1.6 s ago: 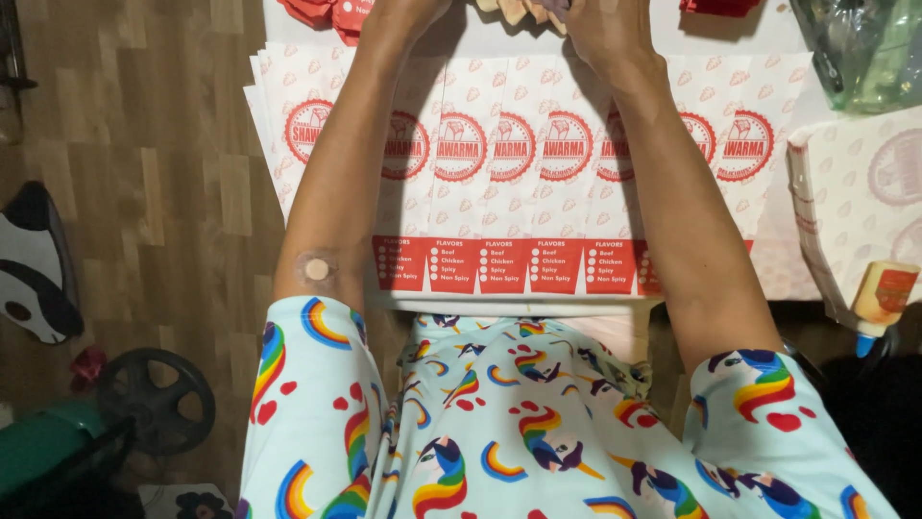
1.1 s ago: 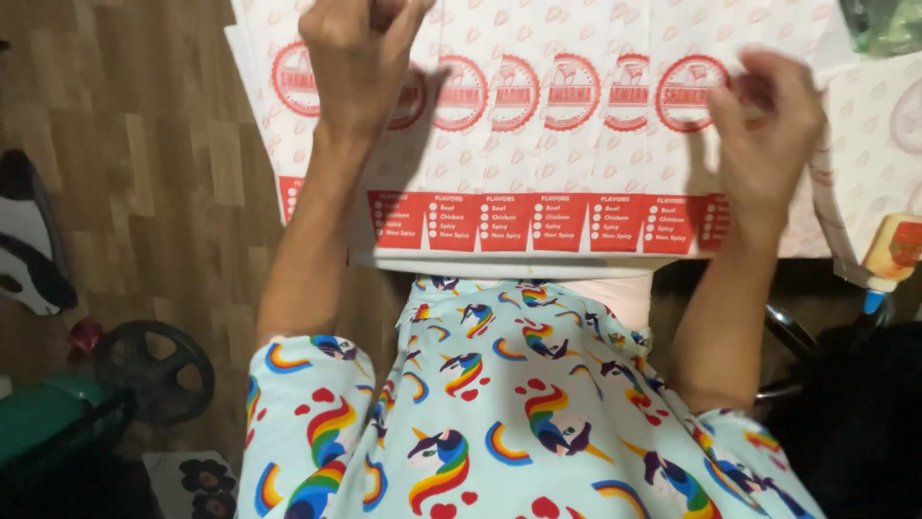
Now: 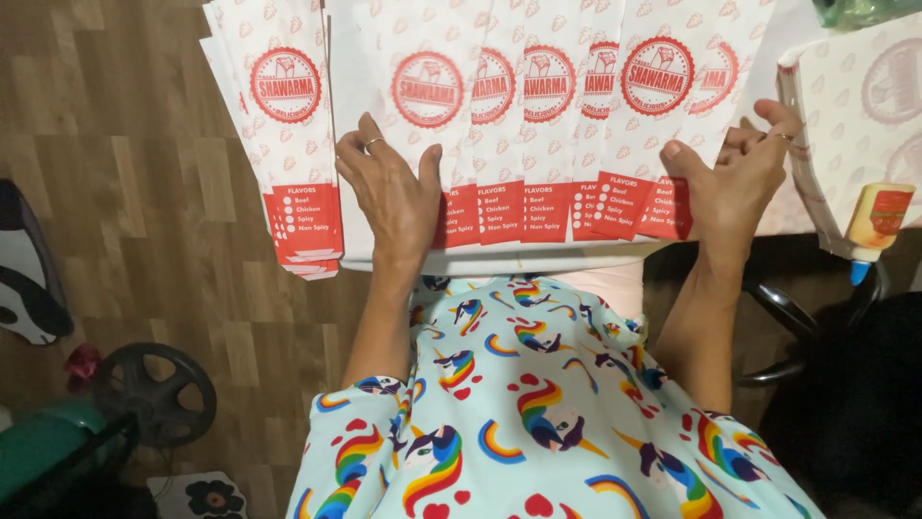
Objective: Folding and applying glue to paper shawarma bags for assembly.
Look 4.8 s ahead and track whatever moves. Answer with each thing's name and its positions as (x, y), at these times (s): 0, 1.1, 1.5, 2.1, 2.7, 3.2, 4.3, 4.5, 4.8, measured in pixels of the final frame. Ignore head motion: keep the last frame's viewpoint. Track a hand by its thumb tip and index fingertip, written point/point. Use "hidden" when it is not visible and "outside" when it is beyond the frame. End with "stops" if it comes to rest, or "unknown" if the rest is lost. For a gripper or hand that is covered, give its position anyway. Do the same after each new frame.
bunch of red and white shawarma paper bags: (545, 112) (536, 131) (534, 134) (552, 131) (582, 116) (574, 118) (528, 113) (537, 116) (575, 106)
left hand: (434, 146)/(366, 116) (512, 146)/(451, 104) (497, 107)/(512, 109) (496, 101)/(557, 85) (509, 111)/(548, 84) (531, 107)/(543, 92) (504, 105)/(526, 49) (502, 100)/(521, 47) (578, 129)/(577, 63)
right hand: (669, 146)/(752, 110) (545, 184)/(574, 113) (550, 173)/(555, 108) (579, 173)/(576, 117) (677, 137)/(702, 165) (592, 118)/(620, 72) (630, 169)/(629, 158) (598, 225)/(692, 133) (614, 183)/(690, 153)

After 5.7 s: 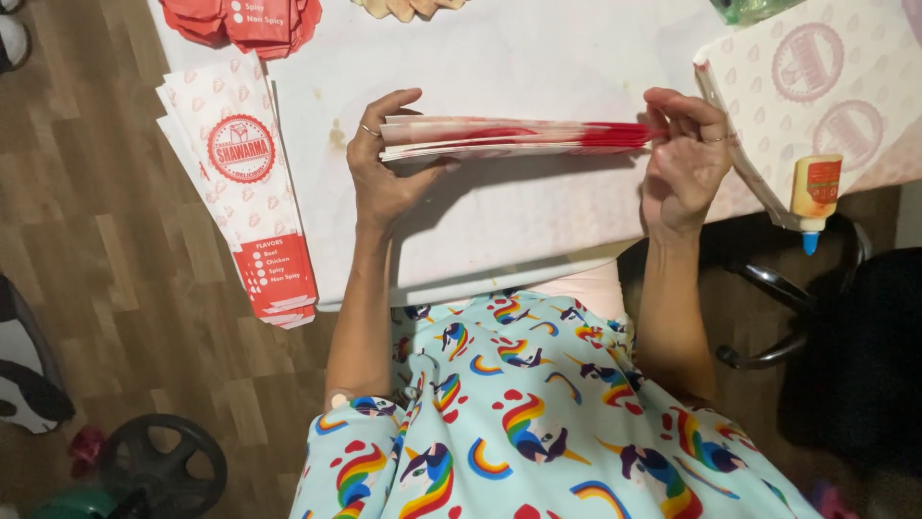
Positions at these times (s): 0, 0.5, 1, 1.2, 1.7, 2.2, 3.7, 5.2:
bunch of red and white shawarma paper bags: (519, 137) (521, 146) (524, 146) (522, 144) (526, 143) (524, 145) (520, 202) (510, 171)
left hand: (457, 158)/(414, 97) (459, 154)/(412, 102) (465, 154)/(426, 104) (464, 154)/(426, 105) (464, 155)/(427, 108) (463, 152)/(430, 109) (630, 178)/(616, 200) (511, 120)/(512, 122)
right hand: (658, 147)/(675, 105) (711, 146)/(676, 88) (629, 166)/(674, 90) (666, 143)/(673, 118) (669, 121)/(665, 123) (622, 160)/(650, 106) (646, 174)/(655, 178) (591, 102)/(600, 111)

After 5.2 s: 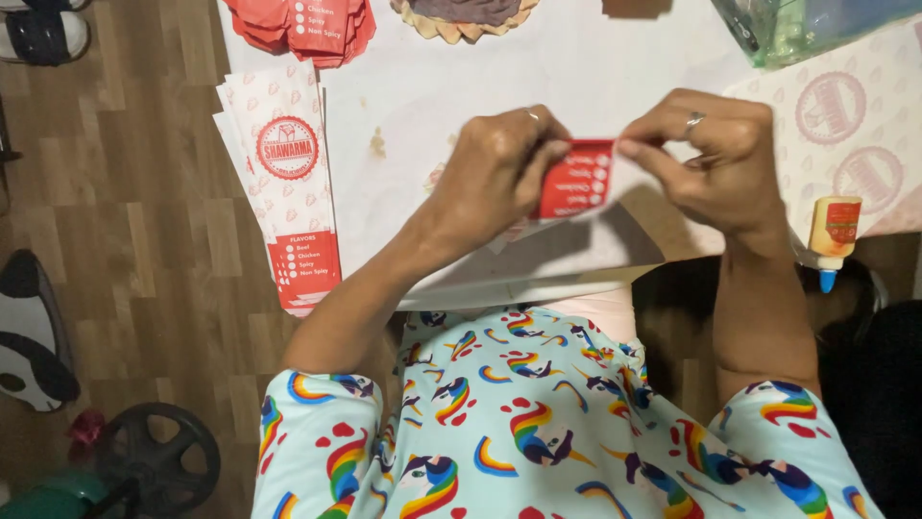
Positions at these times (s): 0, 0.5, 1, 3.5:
left hand: (552, 137)/(551, 140) (582, 147)/(579, 149) (592, 152)/(591, 148) (334, 220)/(253, 195)
right hand: (626, 127)/(634, 136) (597, 140)/(602, 144) (602, 169)/(609, 130) unknown

